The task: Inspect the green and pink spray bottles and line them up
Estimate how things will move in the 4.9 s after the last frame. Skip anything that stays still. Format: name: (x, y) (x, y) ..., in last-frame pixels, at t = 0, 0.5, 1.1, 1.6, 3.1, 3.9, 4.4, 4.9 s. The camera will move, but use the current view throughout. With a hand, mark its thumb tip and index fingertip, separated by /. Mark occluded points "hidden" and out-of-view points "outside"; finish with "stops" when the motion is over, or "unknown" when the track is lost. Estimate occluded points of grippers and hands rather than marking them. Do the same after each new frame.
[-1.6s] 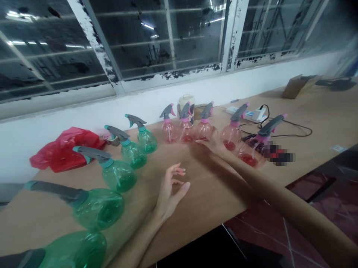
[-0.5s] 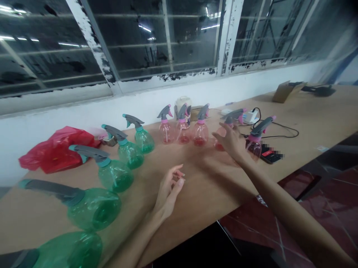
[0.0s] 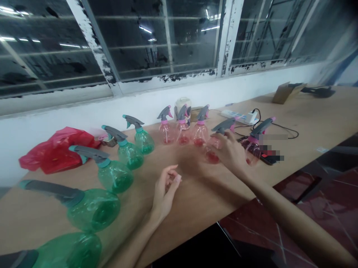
pink spray bottle: (216, 144) (180, 169) (182, 167) (168, 191) (173, 212) (170, 208) (174, 211) (172, 211)
left hand: (176, 176)/(177, 168) (160, 168)/(158, 158) (164, 170)/(165, 161) (159, 168)/(163, 159) (162, 164)/(177, 168) (157, 163)/(171, 164) (162, 165)/(170, 172) (161, 164)/(177, 168)
right hand: (208, 144)/(210, 137) (183, 181)/(178, 173) (174, 187)/(180, 160) (165, 219)/(164, 181) (179, 158)/(176, 156) (181, 157)/(178, 157) (182, 157)/(180, 156) (183, 156)/(182, 156)

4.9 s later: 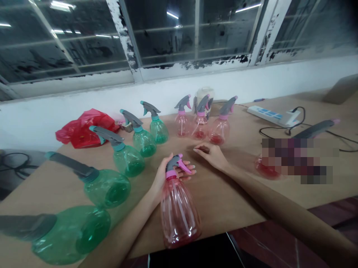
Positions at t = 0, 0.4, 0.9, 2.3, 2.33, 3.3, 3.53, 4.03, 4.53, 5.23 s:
pink spray bottle: (178, 205) (179, 206) (177, 204) (166, 180) (167, 179) (243, 136) (242, 134) (245, 134) stops
pink spray bottle: (278, 157) (278, 157) (278, 157) (278, 157) (278, 157) (278, 157) (278, 157) (278, 157) (288, 153) (198, 181)
left hand: (172, 155)/(188, 162) (173, 155)/(184, 164) (171, 153)/(186, 161) (151, 147)/(162, 145) (151, 147)/(162, 144) (187, 164)/(183, 155) (188, 164)/(184, 156) (187, 164)/(184, 156) (186, 162)/(182, 154) (192, 182)/(184, 153)
right hand: (196, 150)/(195, 150) (197, 150)/(196, 150) (197, 149)/(197, 149) (166, 218)/(172, 169) (166, 214)/(172, 169) (227, 149)/(246, 134) (229, 145)/(247, 131) (231, 155)/(258, 136) (274, 156)/(315, 145) (184, 204)/(198, 175)

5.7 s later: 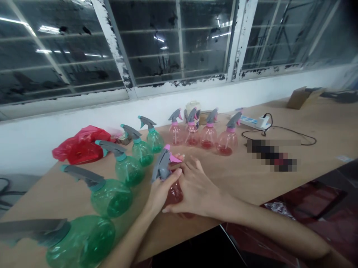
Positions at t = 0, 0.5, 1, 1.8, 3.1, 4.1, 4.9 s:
pink spray bottle: (171, 185) (181, 201) (183, 207) (183, 211) (185, 207) stops
left hand: (180, 170)/(181, 162) (178, 167)/(178, 162) (173, 163)/(186, 167) (175, 164)/(185, 171) (173, 163)/(187, 168) (172, 164)/(186, 167) (171, 162)/(181, 167)
right hand: (163, 211)/(165, 172) (190, 151)/(186, 154) (190, 154)/(193, 157) (193, 151)/(196, 154) (194, 152)/(197, 152) (194, 152)/(197, 152) (192, 155)/(194, 156)

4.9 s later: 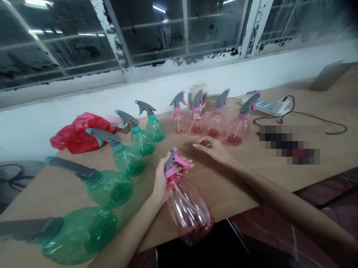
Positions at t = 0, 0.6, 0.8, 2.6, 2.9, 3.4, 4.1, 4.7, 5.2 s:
pink spray bottle: (186, 202) (189, 189) (219, 170) (265, 141) stops
green spray bottle: (73, 234) (73, 234) (73, 234) (84, 253) (144, 233) (196, 183) (205, 169) (205, 166) (208, 168)
left hand: (171, 153)/(183, 159) (174, 155)/(181, 149) (193, 175)/(187, 148) (113, 255)/(75, 236) (163, 245)/(134, 211) (210, 199)/(190, 174) (179, 169)/(178, 174) (174, 167)/(174, 164) (179, 168)/(176, 159)
right hand: (196, 145)/(198, 145) (192, 225)/(187, 179) (226, 199)/(223, 161) (234, 191)/(239, 179) (186, 227)/(184, 187) (182, 164)/(177, 154) (189, 153)/(179, 149) (191, 150)/(182, 144) (190, 142)/(186, 143)

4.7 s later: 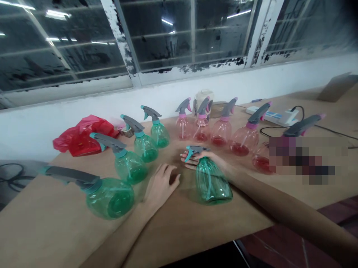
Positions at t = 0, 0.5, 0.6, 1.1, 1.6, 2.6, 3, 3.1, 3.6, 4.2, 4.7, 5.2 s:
green spray bottle: (211, 177) (215, 179) (214, 180) (213, 178) (216, 182) (213, 182) (213, 181) (214, 181) (215, 181) (217, 185) stops
right hand: (196, 158)/(187, 152) (195, 150)/(191, 151) (194, 150)/(194, 152) (195, 149)/(190, 149) (193, 150)/(193, 153) (201, 142)/(197, 149) (198, 145)/(191, 150) (197, 145)/(191, 150) (197, 145)/(192, 151) (197, 145)/(189, 155) stops

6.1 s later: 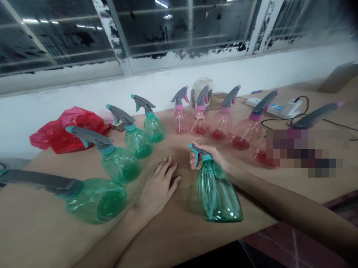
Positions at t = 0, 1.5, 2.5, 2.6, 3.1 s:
green spray bottle: (216, 188) hidden outside outside outside
green spray bottle: (91, 198) (91, 198) (107, 202) (120, 201) (179, 201)
left hand: (179, 178)/(177, 165) outside/(78, 256) outside/(41, 250) outside/(12, 266) (176, 267)/(146, 224)

